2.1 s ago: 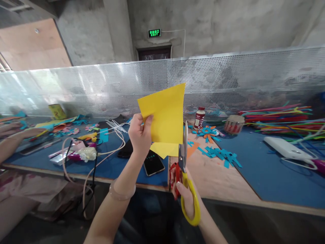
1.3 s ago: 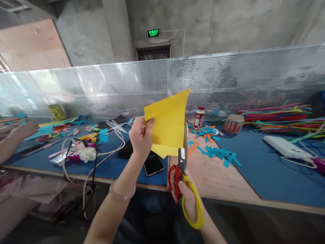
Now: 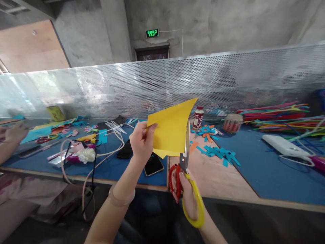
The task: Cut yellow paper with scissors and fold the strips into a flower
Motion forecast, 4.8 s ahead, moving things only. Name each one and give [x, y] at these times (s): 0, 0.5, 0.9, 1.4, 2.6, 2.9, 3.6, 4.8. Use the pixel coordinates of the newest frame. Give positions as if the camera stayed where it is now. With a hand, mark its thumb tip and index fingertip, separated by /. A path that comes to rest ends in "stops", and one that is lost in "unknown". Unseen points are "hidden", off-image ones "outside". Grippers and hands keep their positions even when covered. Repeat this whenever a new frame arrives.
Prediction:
scissors with red and yellow handles: [185, 172] [185, 171] [185, 170] [192, 167] [186, 166] stops
yellow paper sheet: [171, 127] [172, 127] [172, 126] [167, 124] [174, 131] [173, 131] [173, 133] [174, 140]
left hand: [154, 126]/[154, 125] [156, 125]/[155, 124] [156, 125]/[156, 123] [155, 124]/[154, 122] [168, 130]/[168, 129] [167, 130]/[166, 128] [167, 130]/[167, 129] [172, 135]/[171, 132]
right hand: [177, 169]/[173, 174] [177, 167]/[175, 178] [177, 167]/[175, 179] [185, 164]/[185, 177] [181, 146]/[179, 143] [201, 142]/[197, 144] [183, 140]/[189, 125] [182, 134]/[179, 133]

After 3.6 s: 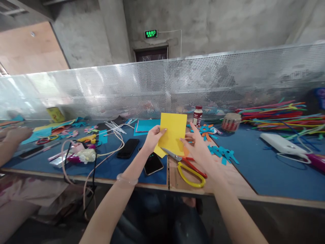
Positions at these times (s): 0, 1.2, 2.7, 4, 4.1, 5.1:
yellow paper sheet: [173, 133] [173, 140] stops
left hand: [166, 130]/[166, 129] [172, 134]/[171, 132] [173, 138]/[172, 138] [169, 133]/[169, 133] [169, 132]/[168, 132] [171, 135]/[171, 133]
right hand: [182, 139]/[188, 124] [181, 134]/[179, 133] [177, 139]/[177, 135] unknown

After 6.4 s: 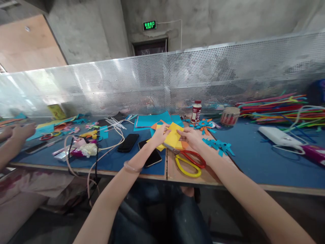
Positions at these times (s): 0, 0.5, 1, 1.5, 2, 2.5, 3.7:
yellow paper sheet: [173, 135] [174, 134] [173, 133] [170, 142] [167, 134] [174, 135] [173, 129]
left hand: [171, 130]/[171, 128] [172, 130]/[171, 128] [171, 130]/[170, 126] [174, 135]/[174, 136] [162, 123]/[162, 126] [168, 128]/[166, 127] [168, 129]/[170, 125]
right hand: [177, 131]/[178, 132] [181, 127]/[180, 130] [176, 131]/[174, 134] [171, 143]/[173, 146] [174, 134]/[175, 139] [181, 127]/[180, 130] [184, 127]/[184, 127]

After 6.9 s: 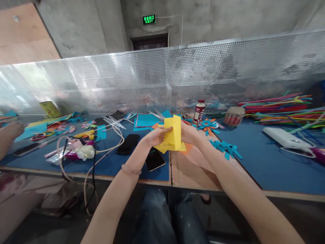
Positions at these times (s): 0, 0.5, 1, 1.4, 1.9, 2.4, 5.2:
scissors with red and yellow handles: [159, 117] [186, 124] [180, 128] [175, 131] [176, 130] [177, 130] hidden
yellow paper sheet: [173, 132] [165, 114] [153, 92] [151, 100] [161, 101] [163, 101] [165, 92]
left hand: [171, 129]/[175, 126] [159, 115]/[159, 117] [146, 98]/[145, 98] [145, 105]/[145, 104] [154, 105]/[154, 106] [156, 104]/[156, 104] [160, 104]/[157, 102]
right hand: [175, 127]/[174, 126] [183, 125]/[184, 124] unknown

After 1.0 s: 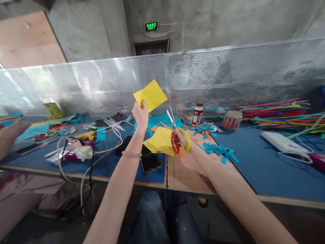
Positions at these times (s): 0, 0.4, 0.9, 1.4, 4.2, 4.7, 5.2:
scissors with red and yellow handles: [177, 131] [171, 135] [171, 133] [171, 133] hidden [175, 143] [180, 150]
yellow paper sheet: [151, 96] [150, 103] [159, 104] [161, 105] [162, 96] [156, 108] [177, 121]
left hand: [144, 101]/[144, 102] [143, 108]/[143, 107] [151, 108]/[152, 109] [154, 108]/[153, 108] [157, 108]/[155, 105] [156, 117]/[156, 113] [177, 127]/[177, 119]

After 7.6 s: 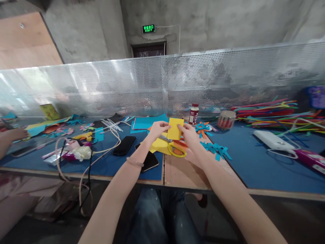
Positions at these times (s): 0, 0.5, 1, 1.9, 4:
yellow paper sheet: [175, 129] [176, 132] [172, 137] [164, 140] [170, 128]
left hand: [172, 126]/[171, 125] [173, 129]/[171, 128] [172, 127]/[172, 125] [169, 128]/[170, 130] [160, 118]/[167, 125]
right hand: [179, 125]/[178, 125] [183, 123]/[182, 124] [177, 126]/[176, 128] [169, 133]/[175, 123] [178, 126]/[175, 129]

